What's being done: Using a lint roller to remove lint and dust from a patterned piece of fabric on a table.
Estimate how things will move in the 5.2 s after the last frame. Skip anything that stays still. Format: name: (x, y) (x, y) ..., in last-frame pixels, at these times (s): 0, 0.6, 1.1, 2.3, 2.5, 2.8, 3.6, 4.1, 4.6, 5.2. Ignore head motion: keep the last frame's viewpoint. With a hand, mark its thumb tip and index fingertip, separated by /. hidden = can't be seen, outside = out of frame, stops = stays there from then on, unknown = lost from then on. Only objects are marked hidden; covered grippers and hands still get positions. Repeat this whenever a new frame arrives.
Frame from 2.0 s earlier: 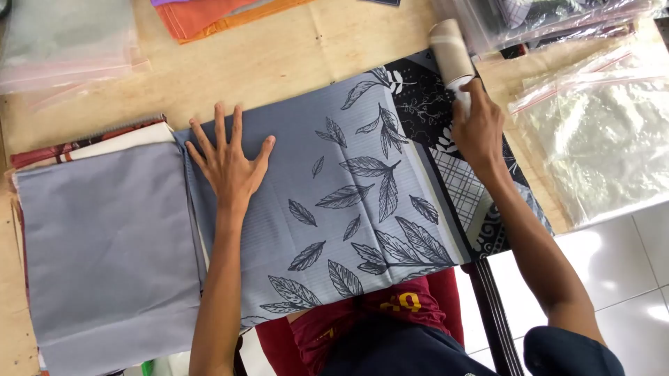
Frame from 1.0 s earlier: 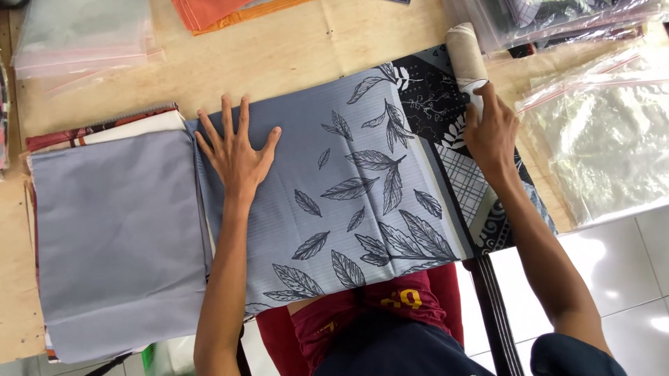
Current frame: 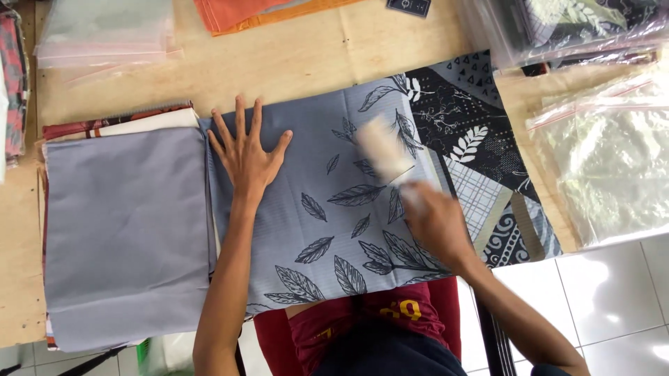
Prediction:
lint roller with white handle: (389, 157) (417, 158) (507, 143) (531, 175) (455, 168) (307, 194) (251, 179) (216, 93) (265, 223) (380, 169)
left hand: (291, 133)/(258, 100) (292, 132)/(259, 100) (294, 132)/(262, 101) (287, 133)/(253, 100) (298, 159)/(276, 129) (320, 284)/(318, 244) (305, 286)/(303, 246) (308, 290)/(304, 247) (229, 213)/(206, 187) (267, 212)/(240, 186)
right hand: (403, 201)/(401, 195) (424, 206)/(422, 203) (500, 185)/(506, 180) (517, 213)/(535, 209) (460, 214)/(478, 196) (341, 212)/(338, 199) (282, 168)/(273, 160) (254, 98)/(253, 91) (304, 264)/(288, 264) (383, 219)/(379, 222)

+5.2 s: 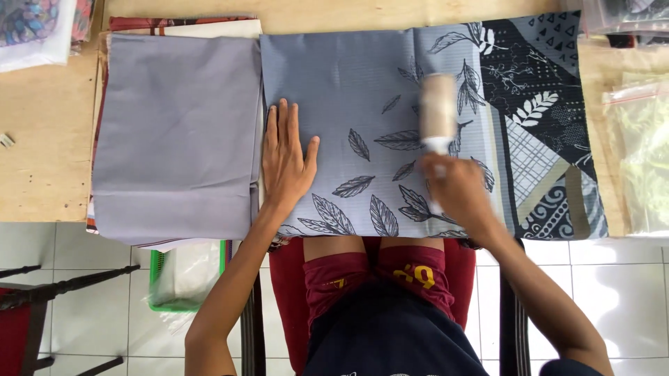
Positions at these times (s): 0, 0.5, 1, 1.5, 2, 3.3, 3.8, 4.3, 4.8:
lint roller with white handle: (438, 116) (387, 145) (456, 102) (414, 41) (422, 46) (524, 28) (495, 33) (463, 49) (553, 33)
left hand: (316, 139)/(295, 106) (318, 138)/(297, 106) (320, 111)/(300, 79) (320, 68)/(305, 32) (372, 67)/(369, 26) (373, 73)/(365, 33) stops
right hand: (429, 169)/(424, 171) (393, 201)/(382, 201) (447, 164)/(432, 164) (416, 91)/(411, 99) (433, 102)/(420, 107) (505, 89)/(498, 90) (492, 89)/(483, 88) (473, 99)/(461, 104) (545, 93)/(530, 91)

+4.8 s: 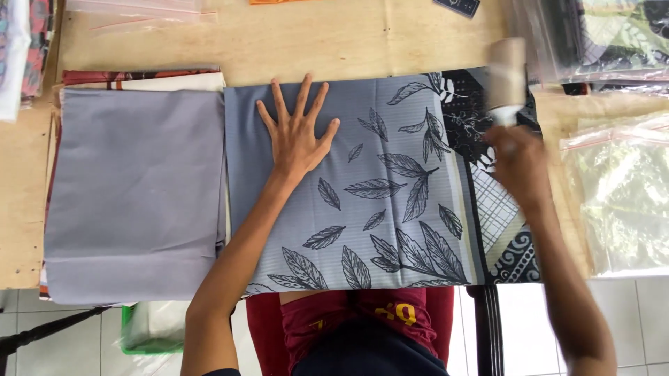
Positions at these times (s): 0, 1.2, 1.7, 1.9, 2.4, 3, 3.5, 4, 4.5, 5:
lint roller with white handle: (506, 85) (501, 119) (406, 163) (494, 139) (416, 171) (421, 182) (528, 179) (500, 188) (403, 207) (548, 186)
left hand: (338, 120)/(326, 82) (347, 131)/(322, 84) stops
right hand: (503, 140)/(488, 137) (493, 170)/(484, 165) (416, 213)/(403, 213) (489, 193)/(479, 187) (425, 224)/(413, 226) (427, 239)/(415, 239) (507, 229)/(501, 224) (494, 242)/(486, 232) (419, 260)/(403, 253) (520, 239)/(512, 235)

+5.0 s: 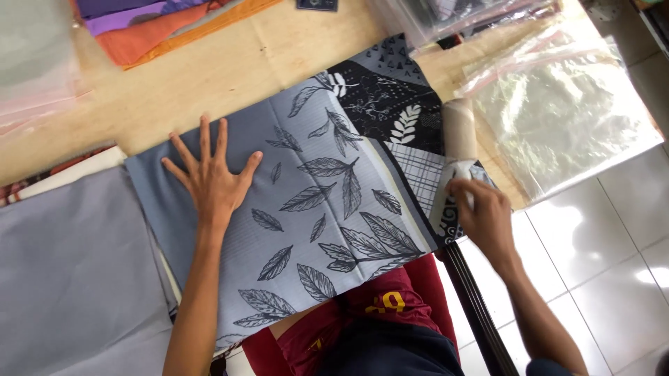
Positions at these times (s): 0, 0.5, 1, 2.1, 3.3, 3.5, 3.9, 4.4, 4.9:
lint roller with white handle: (460, 138) (331, 188) (224, 233) (143, 127) (247, 220) (310, 181) (245, 244) (376, 161) (332, 156)
left hand: (259, 156)/(223, 123) (285, 260)/(254, 219) (276, 299)/(255, 264) (266, 294)/(229, 269) (210, 273)/(186, 248) (218, 266)/(195, 245) (215, 267)/(196, 240) (216, 269)/(196, 242) (226, 263)/(196, 240)
right hand: (456, 193)/(448, 193) (367, 236)/(355, 239) (261, 217)/(254, 208) (194, 121)/(179, 114) (276, 267)/(269, 273) (328, 236)/(320, 239) (279, 294)/(268, 298) (381, 219)/(370, 217) (348, 211)/(339, 212)

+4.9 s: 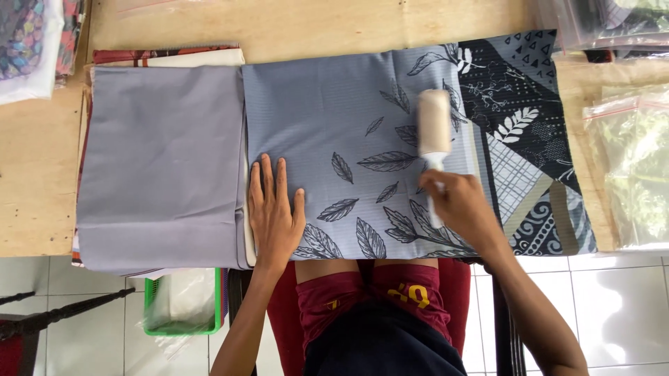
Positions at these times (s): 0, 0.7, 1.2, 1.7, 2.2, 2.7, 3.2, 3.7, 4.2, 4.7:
lint roller with white handle: (435, 129) (326, 79) (480, 44) (475, 42) (448, 74) (527, 47) (473, 95) (444, 146) (526, 139) (553, 152)
left hand: (299, 192)/(282, 160) (298, 86)/(285, 56) (303, 85)/(283, 53) stops
right hand: (427, 189)/(417, 186) (337, 130)/(337, 139) (462, 100)/(453, 102) (480, 106)/(464, 101) (464, 122)/(457, 126) (523, 105)/(510, 111) (481, 148)/(469, 150) (456, 202)/(445, 206) (513, 199)/(499, 196) (536, 207)/(523, 202)

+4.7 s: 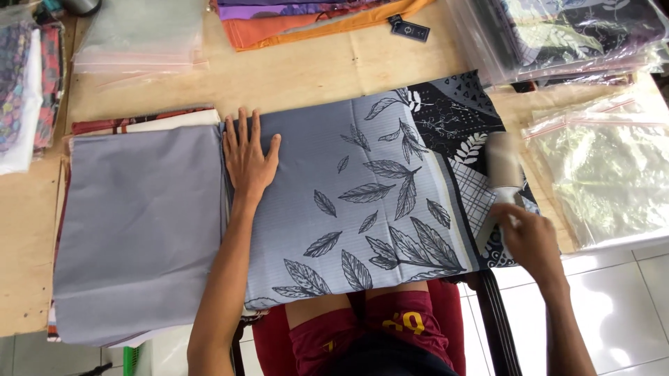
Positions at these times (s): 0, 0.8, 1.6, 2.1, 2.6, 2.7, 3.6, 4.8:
lint roller with white handle: (504, 168) (316, 196) (282, 225) (244, 127) (272, 189) (260, 158) (279, 149) (352, 124)
left hand: (277, 136)/(255, 109) (336, 277)/(328, 239) (337, 279)/(326, 240) (337, 281)/(325, 242) (337, 279)/(325, 241) (336, 280)/(323, 240) (267, 219)/(241, 189) (273, 132)/(255, 108)
right hand: (500, 218)/(489, 215) (363, 210)/(359, 199) (319, 212)/(311, 204) (285, 127)/(276, 119) (313, 175)/(299, 169) (303, 150)/(290, 144) (324, 184)/(313, 174) (371, 175)/(353, 171)

